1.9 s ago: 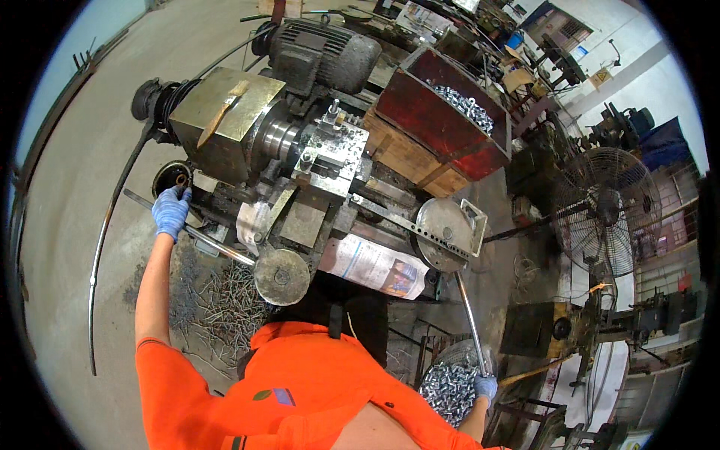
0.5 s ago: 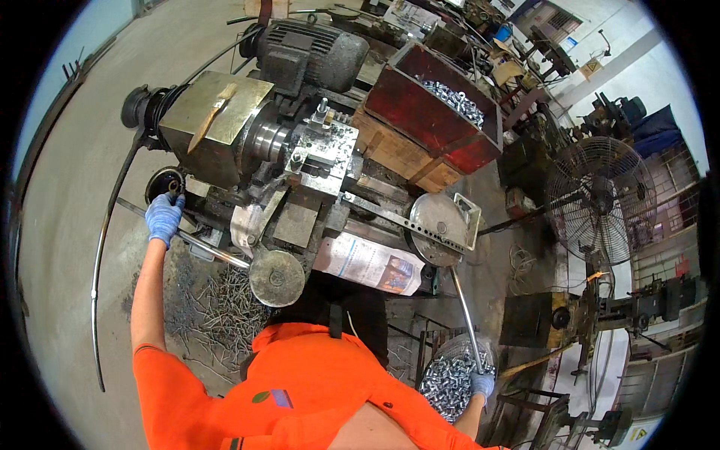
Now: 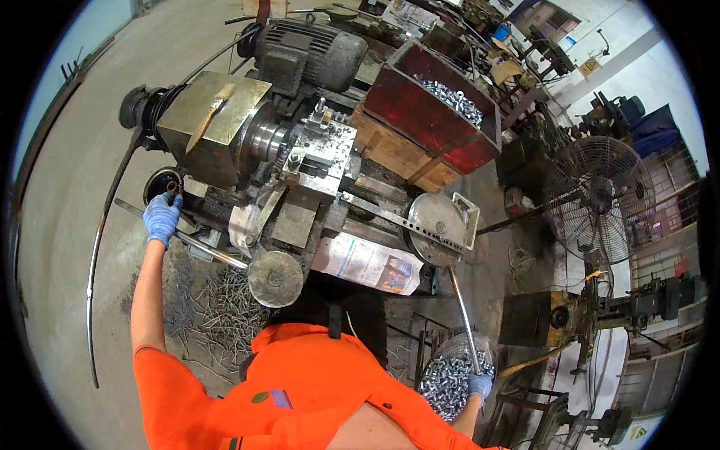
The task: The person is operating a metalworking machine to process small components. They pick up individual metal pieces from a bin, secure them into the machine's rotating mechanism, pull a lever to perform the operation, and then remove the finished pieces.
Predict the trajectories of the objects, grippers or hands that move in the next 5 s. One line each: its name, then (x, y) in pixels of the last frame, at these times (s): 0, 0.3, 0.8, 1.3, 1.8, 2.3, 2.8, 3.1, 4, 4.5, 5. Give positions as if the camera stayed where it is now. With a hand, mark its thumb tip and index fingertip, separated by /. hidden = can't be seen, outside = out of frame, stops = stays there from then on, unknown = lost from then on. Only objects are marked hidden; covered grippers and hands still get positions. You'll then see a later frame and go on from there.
straight steel feed lever: (465, 319) (464, 320) (463, 320) (461, 320) (459, 321) (460, 321) (491, 276) (494, 243) (498, 248) stops
left hand: (179, 196)/(172, 197) (178, 196)/(171, 197) (177, 195)/(171, 196) (177, 196)/(170, 196) (177, 197)/(171, 198) (177, 197)/(171, 197) (175, 198)/(172, 199) (141, 209)/(145, 208) (199, 247)/(193, 245) (165, 247)/(161, 240) (86, 258)/(82, 250)
right hand: (473, 374)/(481, 378) (471, 374)/(480, 378) (468, 371)/(479, 380) (467, 372)/(478, 381) (463, 376)/(473, 382) (462, 366)/(470, 368) (493, 281)/(504, 278) (474, 249)/(496, 238) (452, 295)/(459, 295) (249, 241)/(260, 217) (240, 215)/(251, 192)

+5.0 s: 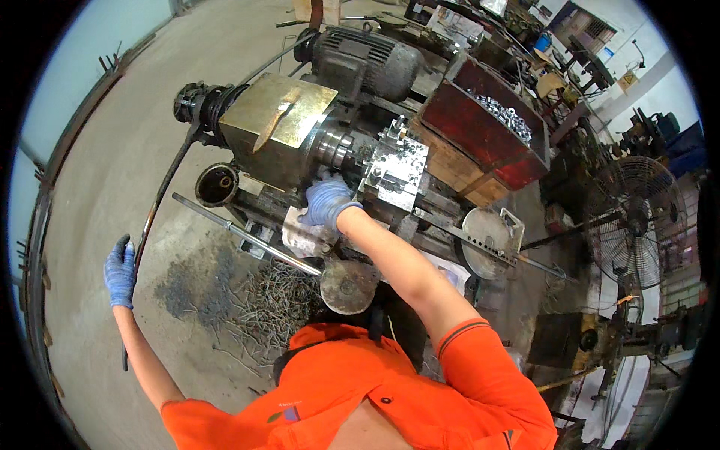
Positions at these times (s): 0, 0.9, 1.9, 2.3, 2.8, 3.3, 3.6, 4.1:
wooden-handled paintbrush: (276, 118) (276, 118) (276, 118) (275, 115) (248, 97) (341, 128) (350, 157) (340, 162)
long bent clamping lever: (147, 228) (135, 230) (176, 212) (189, 213) stops
left hand: (130, 248)/(126, 240) (127, 242)/(127, 255) (184, 218)/(170, 202) (271, 150)/(260, 125) (250, 112)/(248, 101) (331, 126)/(324, 122) (347, 168)/(345, 159) (328, 174)/(326, 163)
right hand: (303, 219)/(315, 197) (355, 168)/(367, 154) (460, 129)/(473, 126) (470, 225)/(482, 210) (462, 271)/(470, 261) (461, 288)/(469, 281) stops

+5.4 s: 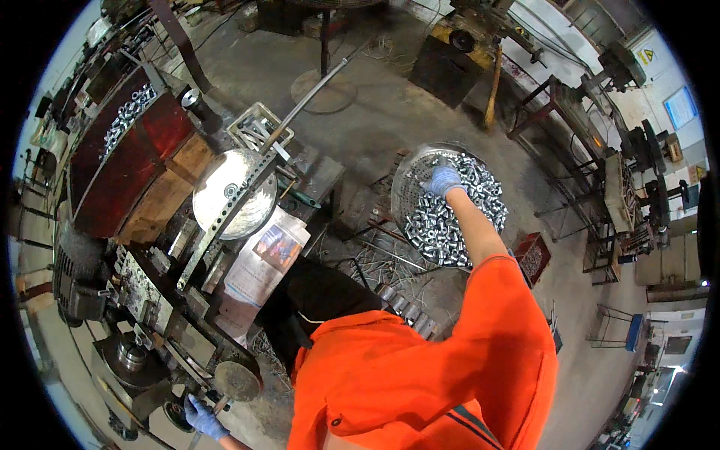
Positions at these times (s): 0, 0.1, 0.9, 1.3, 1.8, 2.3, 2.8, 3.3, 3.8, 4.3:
small silver metal fitting: hidden hidden hidden (240, 332) (216, 341) (139, 337) (139, 328) stops
left hand: (191, 395)/(193, 393) (188, 395)/(193, 396) (167, 393)/(161, 384) (232, 341)/(240, 331) (219, 345)/(228, 339) outside outside outside outside (228, 392)/(228, 395)
right hand: (420, 183)/(434, 172) (423, 180)/(430, 167) (340, 246)/(343, 222) (275, 371)/(241, 346) (250, 374)/(222, 360) (158, 363)/(149, 332) (154, 355)/(144, 330) (154, 355)/(145, 327) (149, 357)/(143, 329) (205, 206)/(210, 189)

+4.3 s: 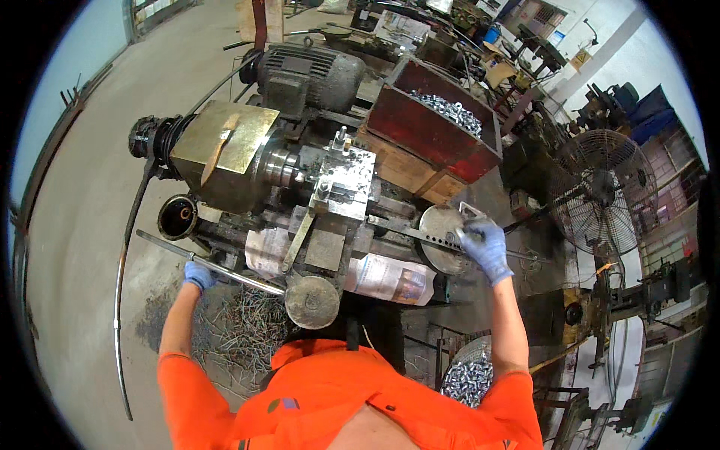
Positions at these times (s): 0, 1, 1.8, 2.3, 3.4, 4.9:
straight steel feed lever: (518, 254) (505, 302) (487, 321) (485, 321) stops
left hand: (214, 266)/(208, 266) (208, 228)/(197, 234) (201, 223)/(191, 229) stops
right hand: (457, 231)/(465, 229) (492, 298)/(503, 297) (497, 371)/(505, 373) (495, 373)/(504, 374) (493, 373)/(500, 376) (489, 375)/(498, 381)

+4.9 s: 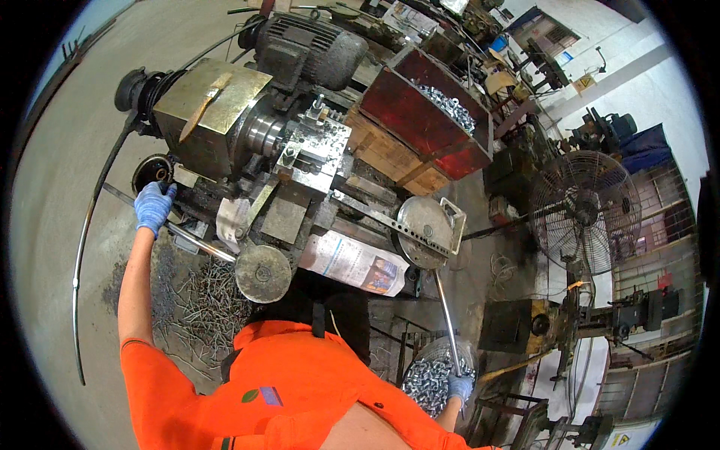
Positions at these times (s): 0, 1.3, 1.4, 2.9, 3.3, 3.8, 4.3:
straight steel feed lever: (448, 322) (446, 325) (446, 326) (486, 259) stops
left hand: (172, 186)/(164, 188) (174, 186)/(163, 188) (173, 186)/(163, 189) (130, 222)/(134, 224) (193, 230)/(187, 227) (187, 240)/(182, 237) (73, 235)/(71, 232)
right hand: (452, 373)/(460, 380) (446, 378)/(458, 382) (445, 378)/(458, 382) (449, 285)/(464, 282) (440, 307)/(445, 309) (390, 193)/(396, 195) (316, 138)/(330, 139)

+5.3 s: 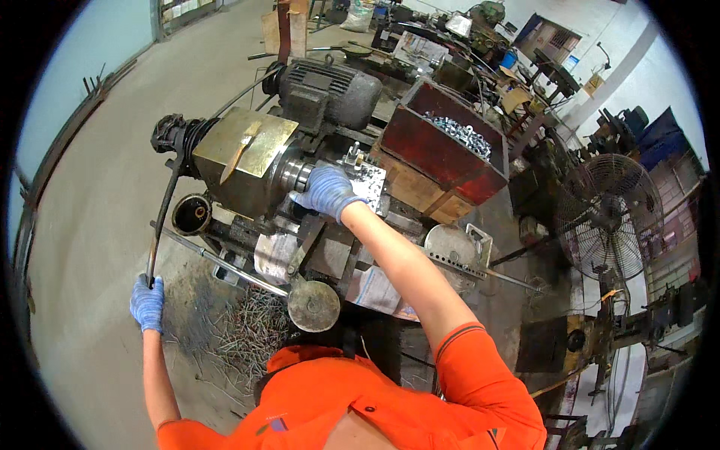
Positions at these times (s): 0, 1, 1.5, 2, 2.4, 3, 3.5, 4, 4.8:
wooden-handled paintbrush: (241, 151) (245, 146) (236, 119) (316, 187) (283, 169) (263, 148) stops
long bent clamping lever: (155, 242) (153, 260) (153, 260) (153, 260) (153, 260) (153, 260) (153, 260) (153, 260) hidden
left hand: (158, 278)/(148, 279) (240, 172)/(234, 154) (245, 124)/(237, 127) (312, 197)/(309, 191) (272, 189)/(273, 177) (213, 196)/(210, 188) (247, 233)/(242, 239) (249, 235)/(245, 237) (355, 257)/(347, 259)
right hand: (294, 196)/(317, 190) (418, 258)/(427, 243) (422, 299)/(427, 291) (432, 311)/(437, 304) (436, 315)/(441, 308) (484, 366)/(482, 369) (457, 377)/(462, 385) (455, 369)/(461, 378) (387, 315)/(399, 302)

